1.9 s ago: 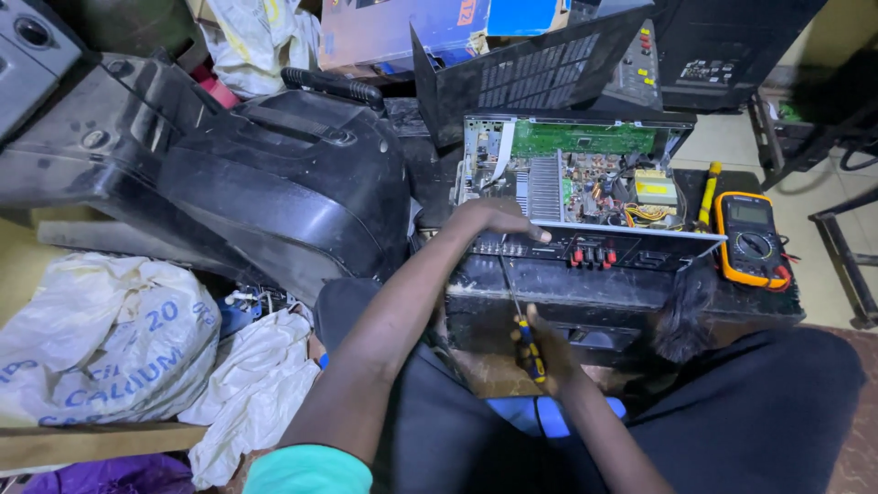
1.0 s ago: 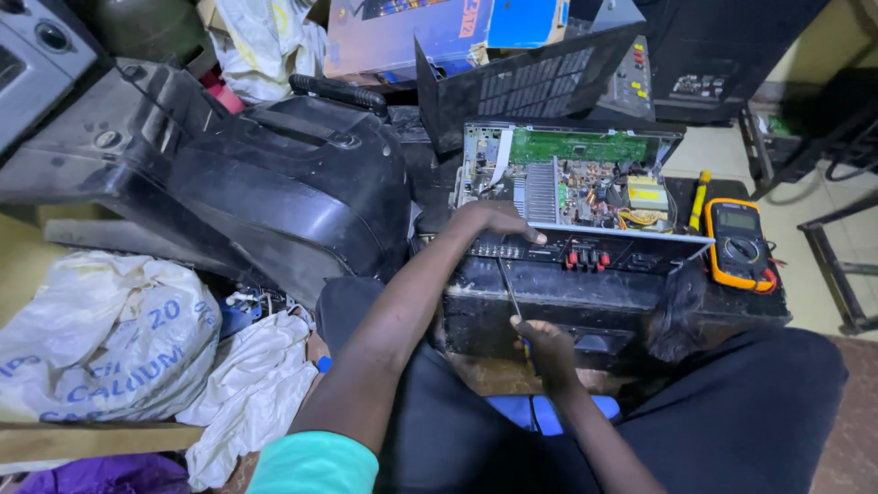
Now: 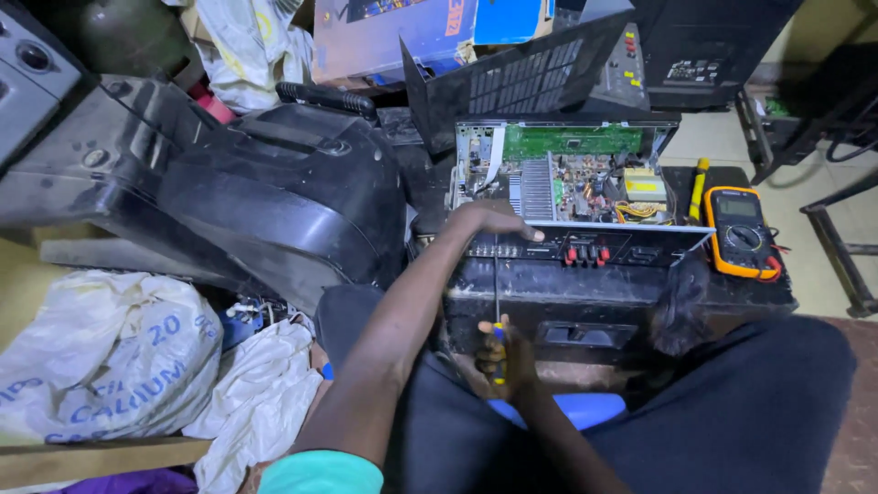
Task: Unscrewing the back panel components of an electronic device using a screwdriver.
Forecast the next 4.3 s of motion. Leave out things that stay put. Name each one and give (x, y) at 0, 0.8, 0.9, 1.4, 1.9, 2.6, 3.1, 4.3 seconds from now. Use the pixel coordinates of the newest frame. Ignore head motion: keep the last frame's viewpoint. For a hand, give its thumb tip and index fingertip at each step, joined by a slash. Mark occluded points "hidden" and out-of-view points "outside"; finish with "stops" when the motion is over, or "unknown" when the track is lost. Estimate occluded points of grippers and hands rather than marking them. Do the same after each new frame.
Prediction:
blue and yellow screwdriver: (498, 321) (510, 320) (514, 324) (519, 326) (529, 323) (520, 326) (515, 326) (518, 259)
right hand: (506, 312)/(483, 323) (520, 309)/(501, 335) (516, 312)/(500, 330) (522, 321)/(518, 335) (513, 326)/(530, 336) (513, 325)/(515, 335) (517, 327)/(510, 325) (514, 262)/(507, 248)

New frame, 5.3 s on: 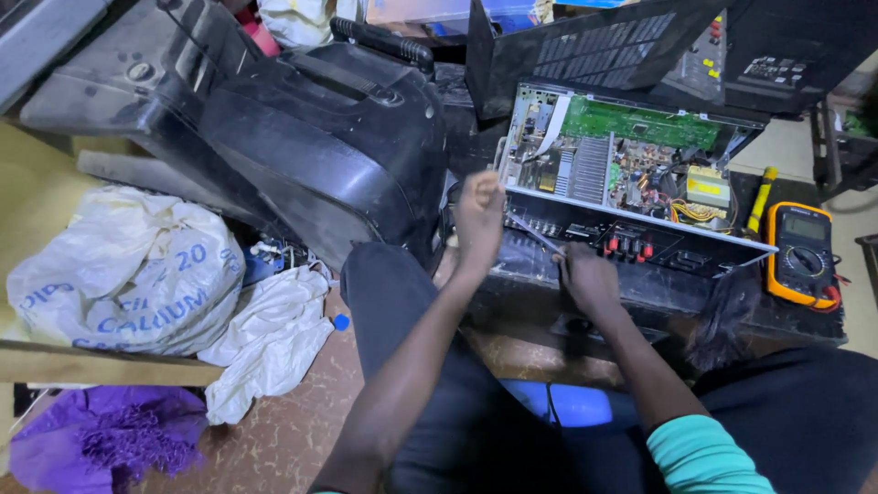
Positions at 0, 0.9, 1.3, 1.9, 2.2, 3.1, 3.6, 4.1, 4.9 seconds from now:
blue and yellow screwdriver: (560, 252) (601, 274) (559, 295) (565, 298) (568, 297) (534, 306) (528, 296) (517, 292) (517, 295)
left hand: (508, 185)/(501, 173) (557, 253)/(562, 248) (524, 219)/(527, 220) (524, 222)/(527, 223) (524, 223)/(526, 224) (519, 227)/(520, 231) stops
right hand: (560, 263)/(564, 257) (572, 256)/(580, 263) (559, 302)/(561, 303) (569, 306)/(567, 305) (565, 307)/(569, 306) (537, 318)/(529, 311) (527, 303)/(521, 300) (513, 301)/(509, 297) (509, 295)/(503, 309)

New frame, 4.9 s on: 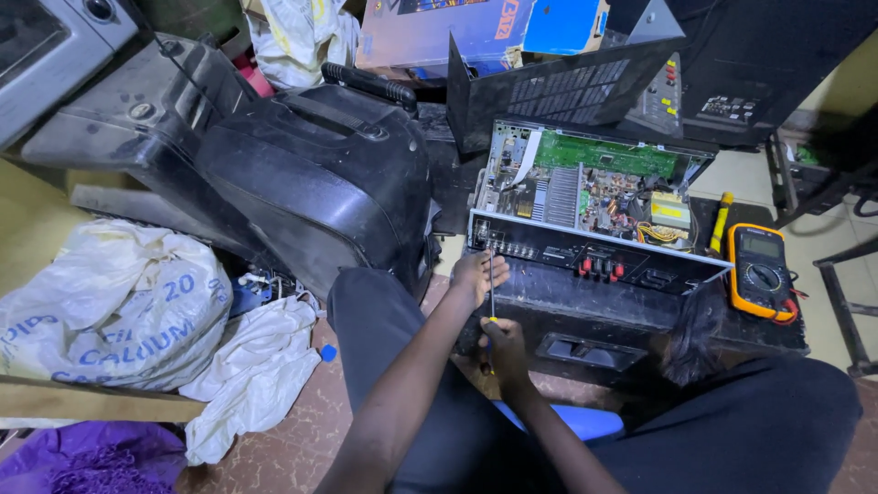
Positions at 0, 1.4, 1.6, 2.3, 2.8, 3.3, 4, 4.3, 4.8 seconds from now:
blue and yellow screwdriver: (492, 316) (494, 310) (491, 306) (499, 303) (500, 313) (499, 307) (501, 306) (501, 304) (499, 299)
left hand: (490, 250)/(495, 252) (497, 259)/(495, 261) (494, 264)/(504, 265) (501, 264)/(511, 267) (499, 270)/(493, 270) (507, 261)/(507, 268) stops
right hand: (484, 316)/(480, 329) (493, 312)/(487, 322) (501, 313)/(484, 321) (507, 311)/(491, 318) (491, 316)/(490, 331) (493, 315)/(491, 320) (499, 310)/(492, 321) (504, 310)/(489, 314) (501, 308)/(486, 316)

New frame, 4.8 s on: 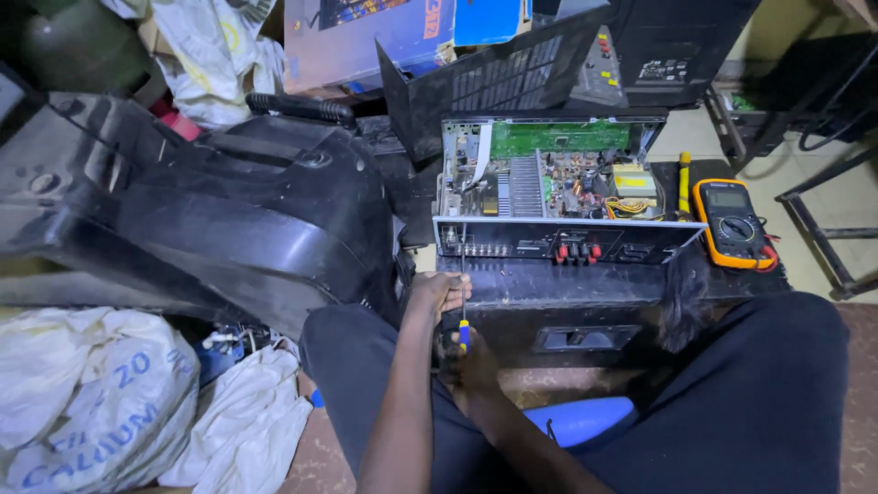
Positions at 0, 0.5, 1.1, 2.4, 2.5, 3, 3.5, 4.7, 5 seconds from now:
blue and yellow screwdriver: (464, 318) (461, 318) (466, 316) (525, 263) (527, 264) (508, 274) (511, 281) (499, 302) (501, 301)
left hand: (463, 281)/(467, 278) (464, 276)/(462, 273) (466, 275)/(460, 271) (487, 287)/(489, 279) (490, 285)/(490, 281) (453, 241)/(461, 235) (469, 262)/(468, 259) (462, 252)/(463, 253) (463, 253)/(465, 254)
right hand: (468, 327)/(454, 340) (465, 321)/(451, 329) (456, 332)/(453, 336) (519, 266)/(513, 261) (521, 268)/(516, 263) (503, 277)/(501, 280) (506, 284)/(504, 286) (501, 306)/(501, 307) (502, 305)/(502, 304)

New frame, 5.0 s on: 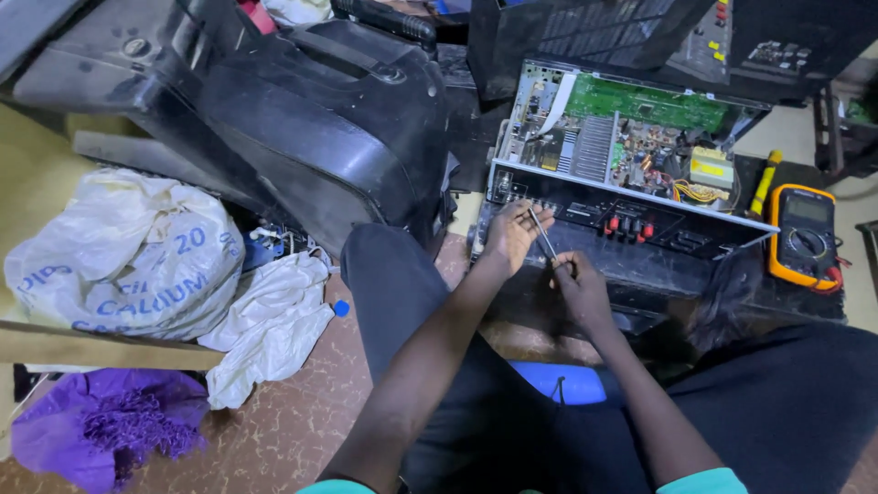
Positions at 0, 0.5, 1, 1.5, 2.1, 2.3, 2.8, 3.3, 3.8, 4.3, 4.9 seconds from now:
blue and yellow screwdriver: (556, 258) (548, 259) (519, 275) (512, 266) (508, 263) (508, 262) (509, 261) (509, 259) (510, 256) stops
left hand: (527, 202)/(528, 203) (521, 200)/(523, 201) (504, 186)/(506, 190) (508, 184)/(513, 185) (508, 180)/(512, 183) (507, 180)/(512, 183) (507, 179)/(511, 183) (508, 178)/(512, 182) (506, 184)/(520, 189) (526, 196)/(519, 202) (535, 132)/(510, 109)
right hand: (556, 262)/(555, 262) (551, 262)/(545, 264) (520, 288)/(508, 280) (506, 285)/(501, 284) (503, 282)/(495, 283) (502, 281)/(494, 281) (501, 280)/(494, 282) (501, 279)/(495, 280) (507, 270)/(500, 280) (508, 265)/(503, 275) (519, 260)/(496, 270)

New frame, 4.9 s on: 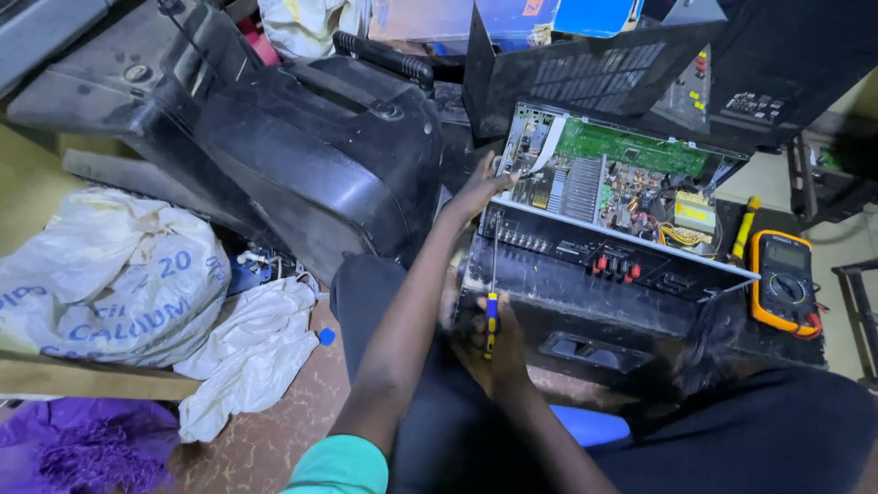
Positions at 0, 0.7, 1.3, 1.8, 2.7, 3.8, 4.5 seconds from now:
left hand: (515, 177)/(493, 153) (509, 189)/(508, 146) stops
right hand: (497, 301)/(475, 309) (508, 295)/(489, 321) (505, 293)/(481, 303) (493, 298)/(484, 312) (480, 303)/(484, 313) (505, 296)/(484, 304) (502, 287)/(490, 298)

